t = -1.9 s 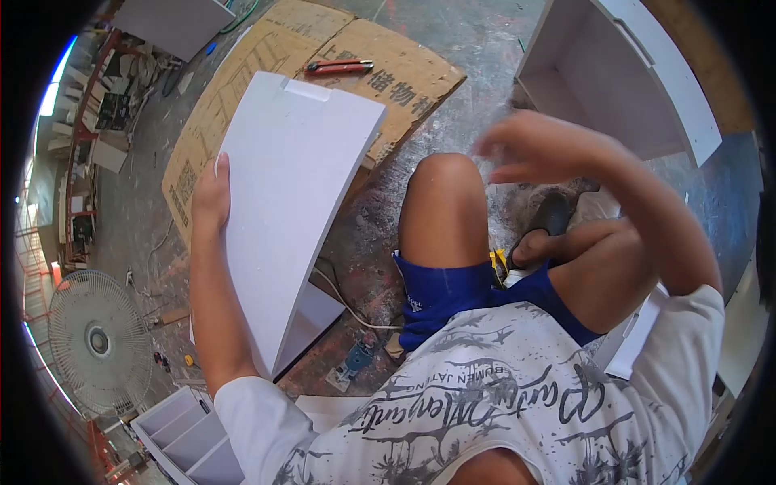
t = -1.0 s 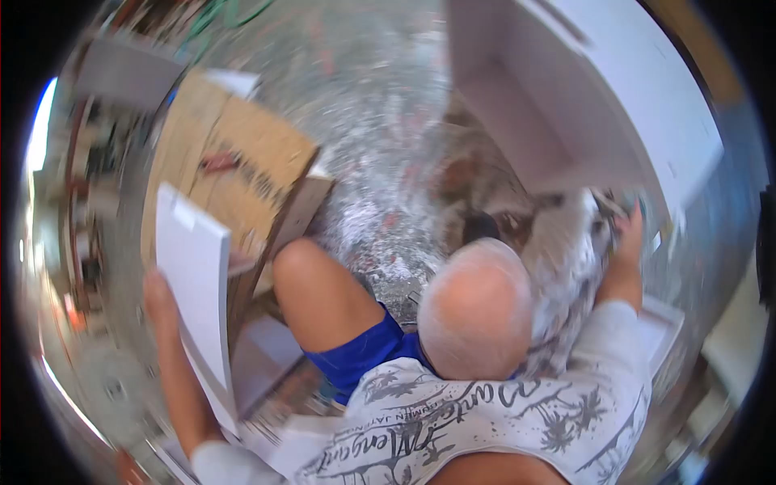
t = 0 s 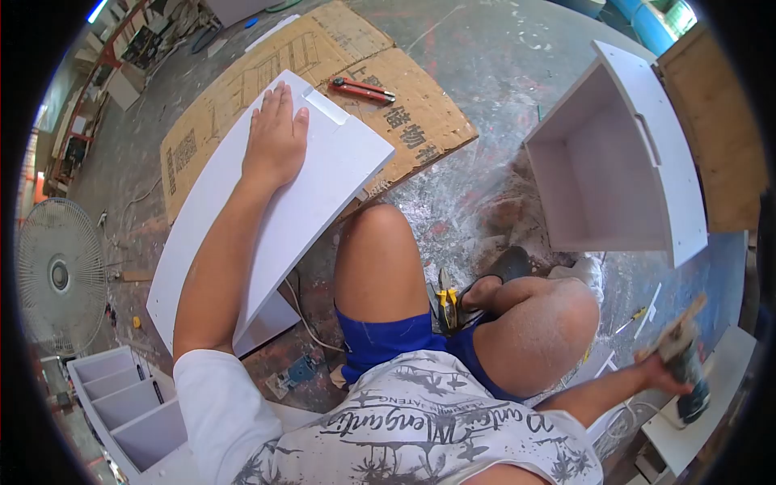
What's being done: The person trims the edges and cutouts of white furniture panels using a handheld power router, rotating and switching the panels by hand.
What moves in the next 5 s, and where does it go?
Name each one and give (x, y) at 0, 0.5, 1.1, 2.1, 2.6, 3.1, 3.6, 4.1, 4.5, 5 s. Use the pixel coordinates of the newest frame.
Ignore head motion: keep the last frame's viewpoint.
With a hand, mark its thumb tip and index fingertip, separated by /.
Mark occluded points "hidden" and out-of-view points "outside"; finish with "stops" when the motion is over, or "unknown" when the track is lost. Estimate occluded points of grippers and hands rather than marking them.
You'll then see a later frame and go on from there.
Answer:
narrow white panel with handle recess: (273, 212) (258, 203) (258, 203) (260, 189) (249, 190) (247, 195) (250, 198) (249, 197) (257, 204) (250, 202)
handheld power router: (683, 370) (596, 32) (402, 39) (348, 56) (339, 65) (334, 76) (329, 79) (325, 85) (321, 89) (321, 94)
left hand: (303, 112)/(284, 88) outside outside (281, 83)/(273, 82) (311, 92)/(280, 70) (314, 100)/(278, 71) (324, 115)/(282, 73) (323, 114)/(281, 69) (318, 119)/(283, 74) (312, 126)/(280, 78)
right hand: (691, 386)/(702, 351) (519, 61)/outside (378, 94)/(368, 38) (316, 87)/(319, 46) (308, 88)/(309, 43) (302, 91)/(303, 52) (295, 91)/(302, 56) (292, 91)/(304, 67) (290, 97)/(299, 65) (287, 97)/(297, 67)

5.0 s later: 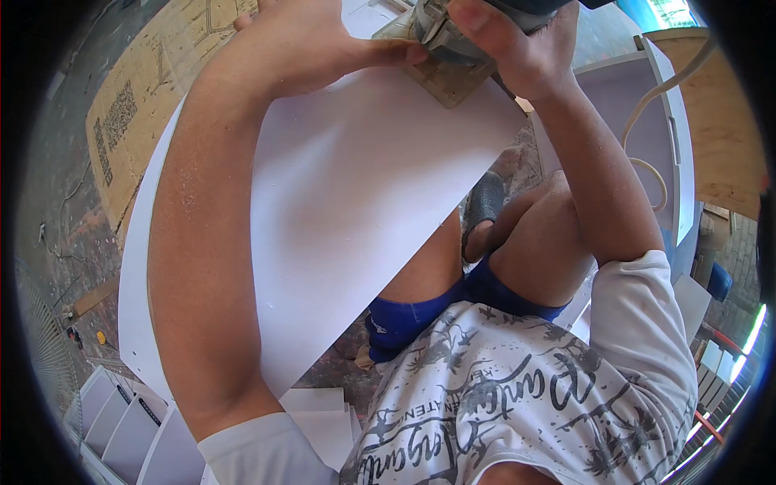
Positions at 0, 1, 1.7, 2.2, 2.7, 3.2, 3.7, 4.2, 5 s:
narrow white panel with handle recess: (308, 204) (312, 194) hidden hidden hidden hidden hidden (315, 181) (306, 162)
handheld power router: (479, 24) outside outside (484, 9) (483, 10) (475, 6) outside outside outside
left hand: (417, 64)/outside (398, 52)/outside unknown
right hand: (452, 8)/outside (464, 56)/outside (504, 80)/outside (548, 101)/outside (539, 100)/outside (515, 87)/outside (513, 78)/outside (419, 39)/outside outside

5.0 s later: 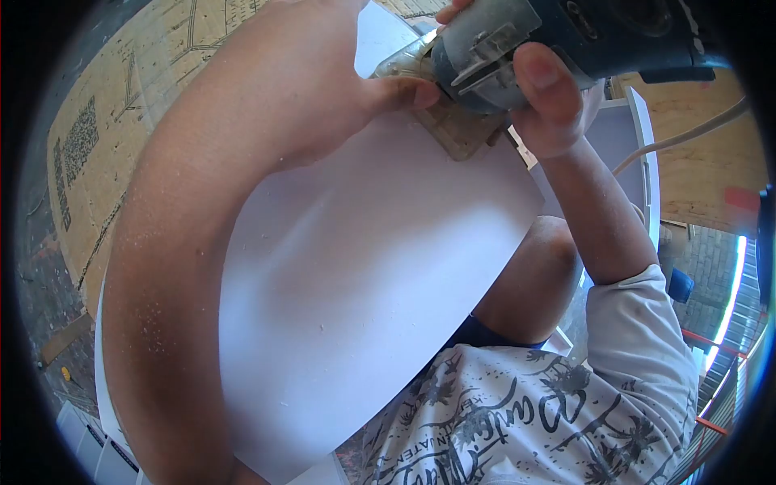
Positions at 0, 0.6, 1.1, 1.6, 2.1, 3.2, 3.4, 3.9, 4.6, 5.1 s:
narrow white panel with handle recess: (315, 249) (326, 264) (333, 268) (338, 270) (288, 248) (263, 271) (266, 262) (273, 273) (282, 271) (289, 268)
handheld power router: (533, 42) (513, 124) (500, 142) (487, 140) outside outside outside (607, 52) (651, 136) (663, 143)
left hand: (449, 99)/outside (455, 99)/(388, 10) (461, 96)/(397, 0) (460, 103)/(393, 6) (386, 64)/outside (337, 27)/outside (364, 58)/outside (386, 71)/outside (406, 85)/outside (424, 91)/outside
right hand: (516, 95)/outside (529, 39)/outside (511, 6)/outside (501, 8)/outside (434, 30)/outside (394, 25)/outside (402, 23)/outside (425, 17)/outside (480, 44)/(470, 14) (502, 54)/(491, 19)

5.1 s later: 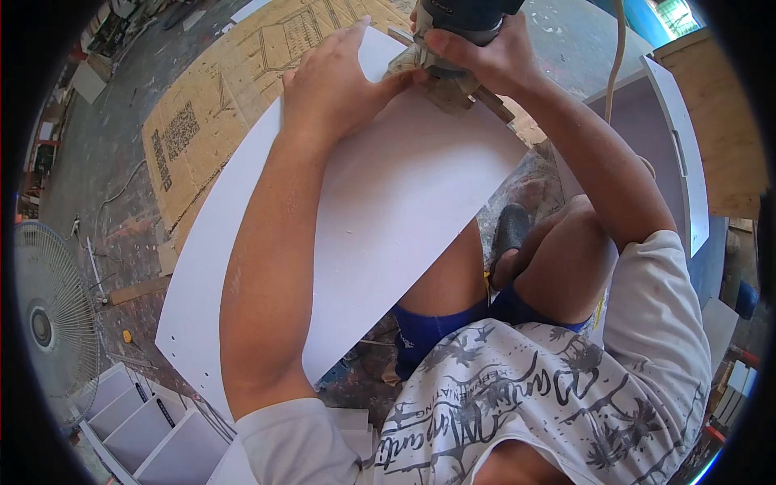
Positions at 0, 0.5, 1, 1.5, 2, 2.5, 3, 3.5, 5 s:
narrow white panel with handle recess: (331, 218) (343, 209) (373, 187) (359, 195) (343, 187) (307, 184) (305, 182) (354, 203) (235, 394)
handheld power router: (457, 30) (586, 13) (661, 184) (603, 258) (580, 290) (567, 289) (559, 286) (578, 299) hidden
left hand: (420, 80)/(356, 21) (431, 97)/(340, 10) (434, 91)/(355, 16) (386, 63)/(375, 30) (387, 54)/(360, 28) (365, 52)/(344, 24) (374, 51)/(344, 25) (364, 98)/(335, 44) (217, 436)/(201, 441)
right hand: (428, 38)/(432, 16) (550, 1)/outside (634, 191)/(645, 175) (585, 271)/(599, 257) (569, 306)/(583, 289) (559, 308)/(567, 292) (555, 308)/(557, 295) (578, 262)/(579, 255) (439, 255)/(403, 232)

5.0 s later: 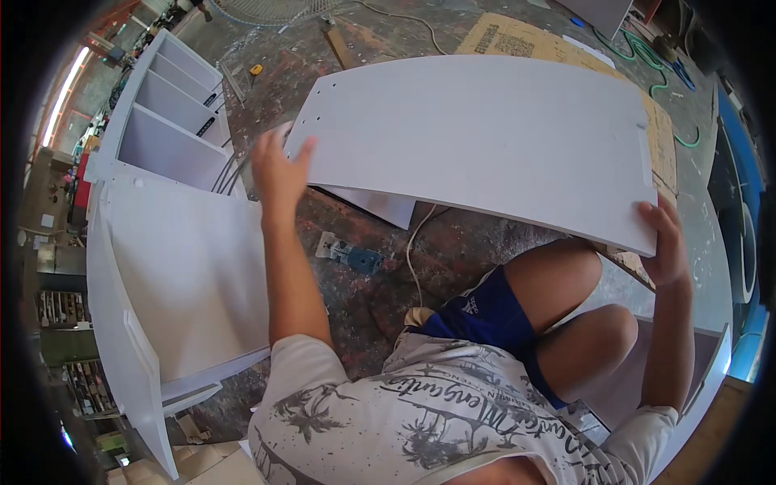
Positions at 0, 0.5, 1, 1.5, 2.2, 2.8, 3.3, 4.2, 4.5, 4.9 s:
narrow white panel with handle recess: (485, 133) (372, 82) (278, 42) (234, 100) (229, 128) (236, 136) stops
white cabinet door: (131, 358) (131, 358) (131, 358) (131, 358) (131, 358) (131, 358) (131, 358) (122, 386) (117, 377) (109, 370)
left hand: (319, 142)/(294, 129) (477, 171)/(449, 89) (267, 55)/(242, 76) (170, 112)/(184, 119) (164, 150)/(180, 144) (308, 200)/(292, 189) (285, 254)/(272, 244) (161, 340)/(138, 368) (154, 369)/(142, 388) (148, 426)/(134, 420)
right hand: (648, 199)/(630, 193) (519, 62)/(474, 90) (631, 225)/(605, 221) (705, 235)/(683, 226) (708, 230)/(686, 219) (568, 202)/(570, 169) (548, 207)/(556, 169) (558, 214)/(548, 163) (560, 213)/(549, 164) (562, 209)/(547, 160)

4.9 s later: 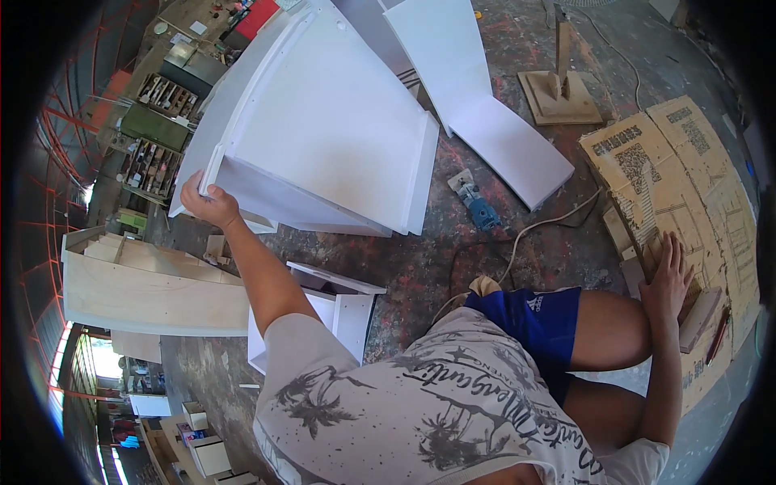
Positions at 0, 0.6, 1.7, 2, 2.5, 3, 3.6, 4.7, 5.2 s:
large wide white panel: (333, 127) (333, 127) (347, 122) (339, 112) (357, 96) (430, 148) (485, 165) (656, 277) (689, 311)
left hand: (211, 181)/(200, 173) (278, 161)/(256, 167) (265, 112)/(306, 94) (287, 80)/(326, 90) (358, 101)/(384, 114) (480, 241)/(481, 226) (428, 214)/(414, 201) (462, 255)/(496, 257) (563, 227)/(589, 232)
right hand: (655, 283)/(670, 232) (655, 284)/(670, 233) (654, 285)/(668, 234) (653, 287)/(669, 237) (651, 283)/(665, 235) (499, 152)/(513, 141) (515, 225)/(508, 200) (682, 413)/(697, 358) (686, 460)/(688, 444)

